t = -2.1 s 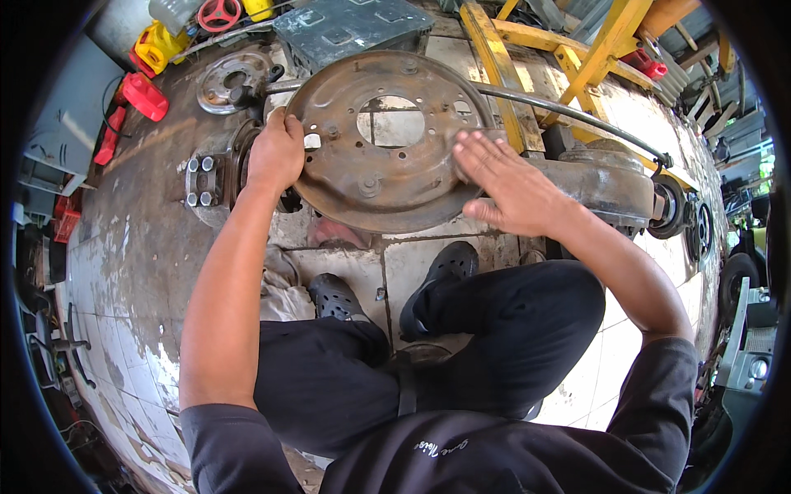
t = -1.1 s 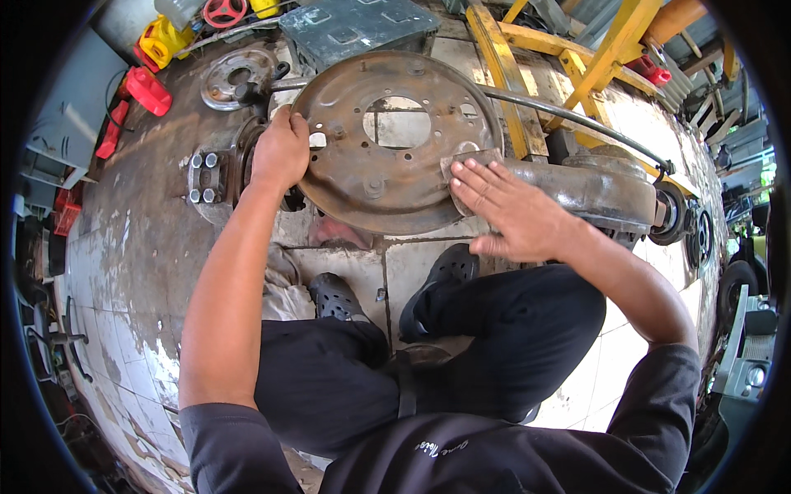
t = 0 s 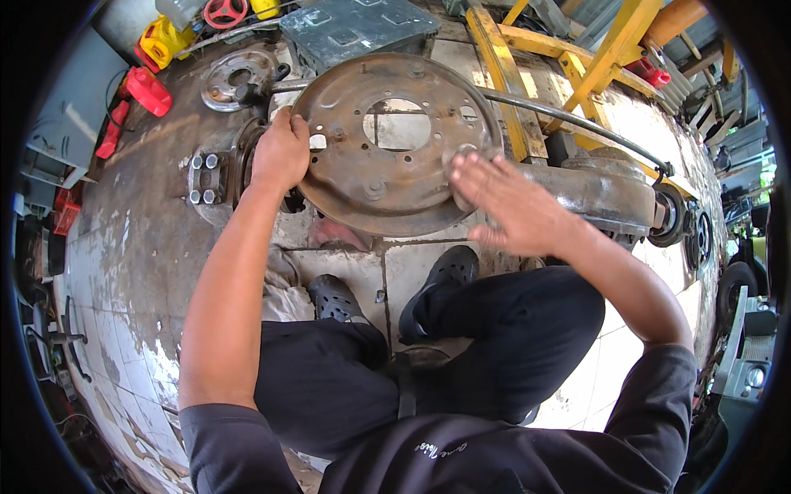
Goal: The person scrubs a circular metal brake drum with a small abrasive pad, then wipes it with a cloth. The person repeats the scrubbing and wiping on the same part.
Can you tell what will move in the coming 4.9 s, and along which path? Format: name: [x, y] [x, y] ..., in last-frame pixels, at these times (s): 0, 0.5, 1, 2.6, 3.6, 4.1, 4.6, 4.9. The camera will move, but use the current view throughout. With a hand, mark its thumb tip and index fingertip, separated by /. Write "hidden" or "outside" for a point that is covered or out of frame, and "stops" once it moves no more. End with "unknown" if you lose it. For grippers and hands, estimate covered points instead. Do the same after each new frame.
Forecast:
small brown abrasive pad: [471, 170] [476, 150] [473, 161] [478, 162] [467, 147] [492, 128] [489, 133] [487, 135]
right hand: [469, 240]/[460, 171] [467, 231]/[460, 157] [471, 242]/[459, 156] [469, 247]/[457, 164] [461, 186]/[456, 142] [459, 162]/[466, 123] unknown

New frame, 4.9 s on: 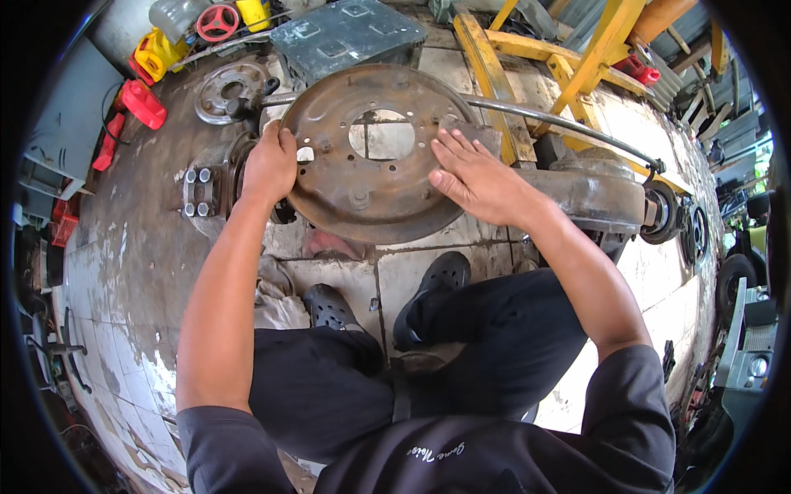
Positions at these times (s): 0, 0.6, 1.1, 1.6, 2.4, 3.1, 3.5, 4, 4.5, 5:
small brown abrasive pad: [470, 140] [478, 133] [463, 135] [460, 125] [456, 128] [453, 130] [459, 127] [467, 122] [467, 133] [456, 127]

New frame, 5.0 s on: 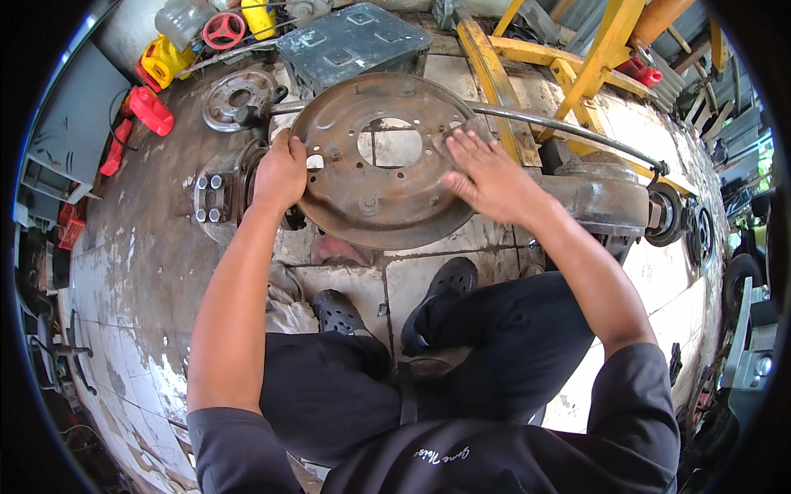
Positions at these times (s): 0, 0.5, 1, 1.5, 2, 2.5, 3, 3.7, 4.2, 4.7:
small brown abrasive pad: [463, 137] [473, 134] [469, 142] [435, 158] [423, 158] [407, 165] [389, 161] [393, 165] [389, 163] [373, 158]
right hand: [444, 187]/[454, 143] [451, 172]/[462, 134] [447, 181]/[458, 140] [431, 196]/[433, 154] [419, 199]/[416, 162] [407, 229]/[398, 176] [390, 231]/[389, 171] [398, 232]/[385, 177] [400, 237]/[388, 175] [387, 244]/[376, 170]

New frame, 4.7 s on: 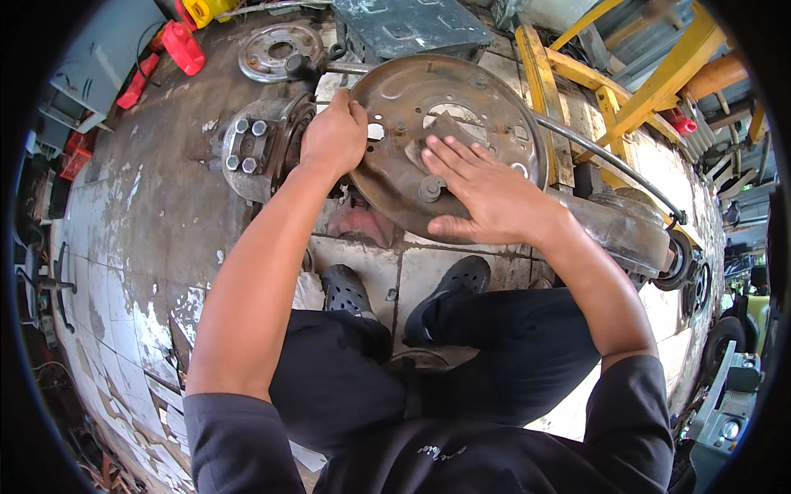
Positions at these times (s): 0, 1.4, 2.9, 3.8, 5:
small brown abrasive pad: [439, 141] [448, 146] [449, 140] [377, 185] [361, 171]
left hand: [357, 101]/[346, 96] [358, 102]/[345, 93] [411, 153]/[415, 140] [403, 263]/[409, 169] [345, 211]/[387, 149]
right hand: [436, 233]/[435, 153] [442, 226]/[440, 158] [508, 122]/[472, 106] [513, 146]/[516, 109] [501, 159]/[511, 117]

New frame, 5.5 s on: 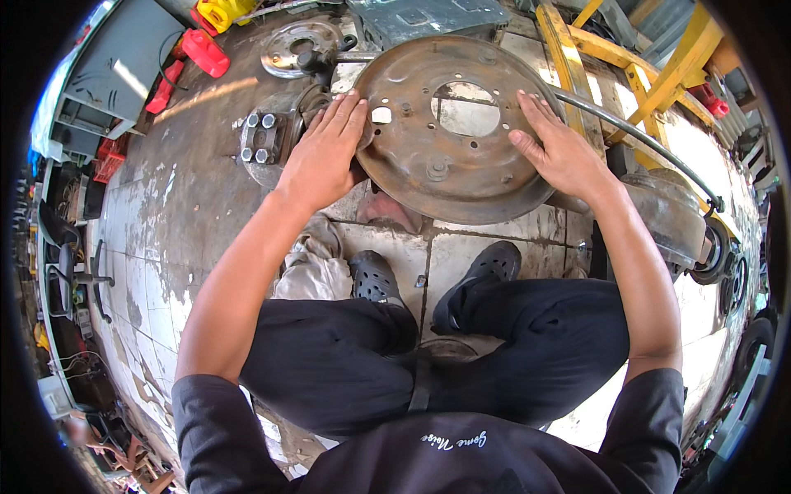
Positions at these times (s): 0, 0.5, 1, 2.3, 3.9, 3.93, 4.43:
small brown abrasive pad: [352, 133] [366, 149] [376, 109] [369, 100] [362, 121] [373, 128] [373, 113]
left hand: [348, 169]/[374, 107] [342, 190]/[358, 124] [367, 190]/[383, 107] [403, 228]/[382, 112] [408, 236]/[386, 135] [410, 234]/[387, 134] unknown

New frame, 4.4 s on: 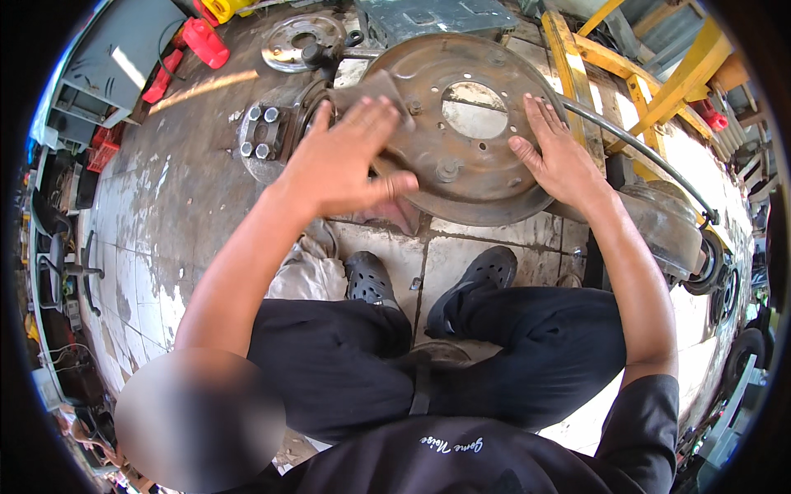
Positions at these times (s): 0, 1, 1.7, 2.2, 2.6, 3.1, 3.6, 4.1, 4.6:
small brown abrasive pad: [380, 112] [380, 84] [381, 91] [382, 96] [378, 90] [386, 109] [380, 89] [378, 110] [381, 99]

